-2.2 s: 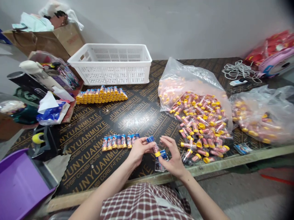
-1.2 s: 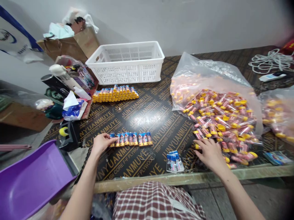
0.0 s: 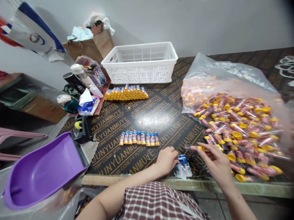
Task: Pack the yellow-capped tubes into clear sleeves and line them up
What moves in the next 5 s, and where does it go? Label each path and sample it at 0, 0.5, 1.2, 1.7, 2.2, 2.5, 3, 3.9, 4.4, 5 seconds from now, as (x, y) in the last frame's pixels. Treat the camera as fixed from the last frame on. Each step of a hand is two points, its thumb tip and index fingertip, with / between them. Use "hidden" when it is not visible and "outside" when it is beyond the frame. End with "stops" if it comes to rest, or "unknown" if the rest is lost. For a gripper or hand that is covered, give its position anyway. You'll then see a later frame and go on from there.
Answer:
yellow-capped tube: (195, 148) (193, 143) (178, 146) (180, 154) (181, 155) (178, 151) (161, 139) stops
clear sleeve with blue band: hidden (169, 135) (170, 139) (180, 152) (180, 153) (178, 149) (161, 137) stops
left hand: (180, 163)/(177, 161) (171, 135)/(166, 132) (169, 132)/(167, 136) (185, 151)/(181, 150) (187, 155)/(183, 153) (182, 148)/(178, 148) (164, 137)/(160, 128) (175, 157)/(176, 161) (177, 160)/(175, 162) (183, 159)/(180, 157)
right hand: (198, 150)/(197, 144) (200, 155)/(199, 148) (187, 158)/(183, 150) (185, 163)/(188, 141) (184, 166)/(185, 143) (183, 162)/(188, 139) (207, 142)/(208, 136) (250, 133)/(252, 131) unknown

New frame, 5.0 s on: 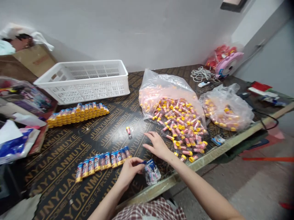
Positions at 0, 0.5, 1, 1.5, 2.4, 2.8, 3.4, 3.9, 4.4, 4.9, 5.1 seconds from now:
yellow-capped tube: (129, 132) (132, 125) (139, 149) (134, 159) (94, 162) (70, 178) stops
clear sleeve with blue band: (148, 165) (128, 156) (124, 148) (132, 158) (93, 160) (71, 176) stops
yellow-capped tube: (156, 153) (156, 153) (156, 153) (156, 153) (156, 153) (155, 153) (163, 148) (154, 149) (147, 149) (139, 155) (138, 157)
clear sleeve with blue band: hidden hidden hidden hidden hidden hidden hidden (144, 161) (130, 146) (132, 149) (136, 153)
left hand: (146, 166)/(145, 165) (129, 154)/(129, 155) (122, 143)/(123, 147) (136, 153)/(136, 151) (102, 158)/(97, 158) (78, 166)/(72, 172) (147, 168)/(146, 169) (144, 160)/(140, 161) (131, 146)/(131, 148) (131, 145)/(133, 148) (138, 151)/(136, 146)
right hand: (143, 146)/(142, 136) (129, 129)/(129, 124) (145, 156)/(142, 150) (144, 164)/(139, 147) (147, 158)/(148, 138) (155, 151)/(153, 143) (160, 150)/(157, 140) (159, 152)/(157, 148) (154, 157)/(150, 150) (150, 161)/(144, 156) (149, 162)/(143, 152)

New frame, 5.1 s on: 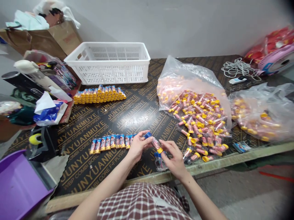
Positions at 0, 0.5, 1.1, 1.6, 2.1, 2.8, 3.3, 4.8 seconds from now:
yellow-capped tube: (155, 144) (159, 152) (152, 142) (146, 139) stops
clear sleeve with blue band: (153, 140) (158, 150) (151, 140) (145, 137) stops
yellow-capped tube: hidden hidden hidden hidden (177, 137) (167, 139) (157, 143) hidden
left hand: (155, 138)/(152, 134) (163, 151)/(162, 148) (156, 141)/(153, 141) (156, 149)/(155, 146) (158, 155)/(157, 157) (149, 131)/(147, 134) (155, 136)/(153, 134) (154, 139)/(151, 134)
right hand: (164, 151)/(160, 141) (163, 161)/(159, 139) (166, 150)/(169, 129) (185, 134)/(185, 133) (176, 138)/(176, 135) (172, 149)/(170, 141) (164, 151)/(160, 141) (170, 136)/(170, 128)

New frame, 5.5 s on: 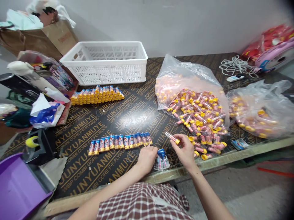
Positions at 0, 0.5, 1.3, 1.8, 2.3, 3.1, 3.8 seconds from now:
yellow-capped tube: (172, 138) (171, 140) (170, 139) (159, 139) (150, 144) (151, 149) (150, 149)
clear sleeve with blue band: hidden hidden (157, 151) (143, 133) (140, 136) (150, 147) (150, 147)
left hand: (156, 154)/(156, 155) (155, 154)/(156, 156) (156, 149)/(152, 148) (143, 132)/(142, 133) (143, 134)/(143, 135) (154, 147)/(153, 148) (151, 145)/(152, 147)
right hand: (173, 140)/(173, 136) (172, 141)/(171, 139) (172, 142)/(171, 139) (164, 148)/(163, 141) (157, 152)/(152, 144) (157, 156)/(154, 136) (155, 155)/(151, 134)

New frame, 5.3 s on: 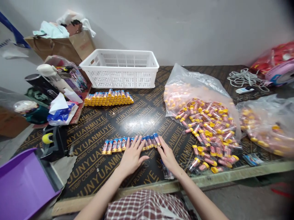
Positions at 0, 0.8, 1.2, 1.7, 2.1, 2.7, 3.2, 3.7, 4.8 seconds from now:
yellow-capped tube: hidden (184, 136) (184, 147) (171, 146) (162, 148) (164, 157) (159, 149) (154, 143) hidden
clear sleeve with blue band: hidden hidden (168, 160) (156, 139) (157, 143) (164, 155) (159, 147) (154, 142) hidden
yellow-capped tube: hidden hidden hidden hidden hidden hidden hidden (200, 151) (170, 148)
left hand: (146, 156)/(144, 140) (165, 162)/(164, 160) (166, 156)/(163, 155) (154, 136)/(152, 139) (156, 138)/(154, 138) (168, 155)/(166, 154) (163, 146)/(158, 141) (161, 145)/(157, 144) (154, 140)/(151, 141)
right hand: (158, 146)/(157, 135) (183, 138)/(181, 132) (184, 150)/(182, 146) (176, 155)/(176, 148) (170, 157)/(165, 150) (168, 166)/(165, 144) (170, 162)/(173, 139) (192, 154)/(196, 155) (176, 156)/(175, 150)

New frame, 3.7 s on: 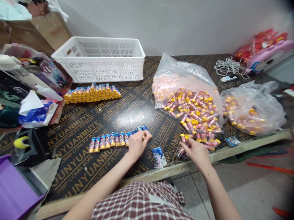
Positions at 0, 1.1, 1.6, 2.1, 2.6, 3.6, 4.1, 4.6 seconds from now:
yellow-capped tube: (188, 139) (159, 139) (153, 140) (151, 148) (152, 149) (147, 132) stops
clear sleeve with blue band: hidden (142, 133) (143, 134) (150, 146) (151, 147) (147, 131) stops
left hand: (151, 137)/(147, 136) (142, 133)/(140, 134) (140, 132)/(141, 135) (153, 145)/(153, 144) (154, 147)/(154, 146) (156, 155)/(155, 155) (154, 156)/(152, 154) (152, 155)/(151, 156)
right hand: (181, 143)/(184, 143) (163, 146)/(162, 141) (160, 149)/(156, 142) (157, 154)/(155, 135) (155, 157)/(152, 137) (167, 146)/(170, 144) (169, 149)/(168, 147) (168, 146)/(166, 143)

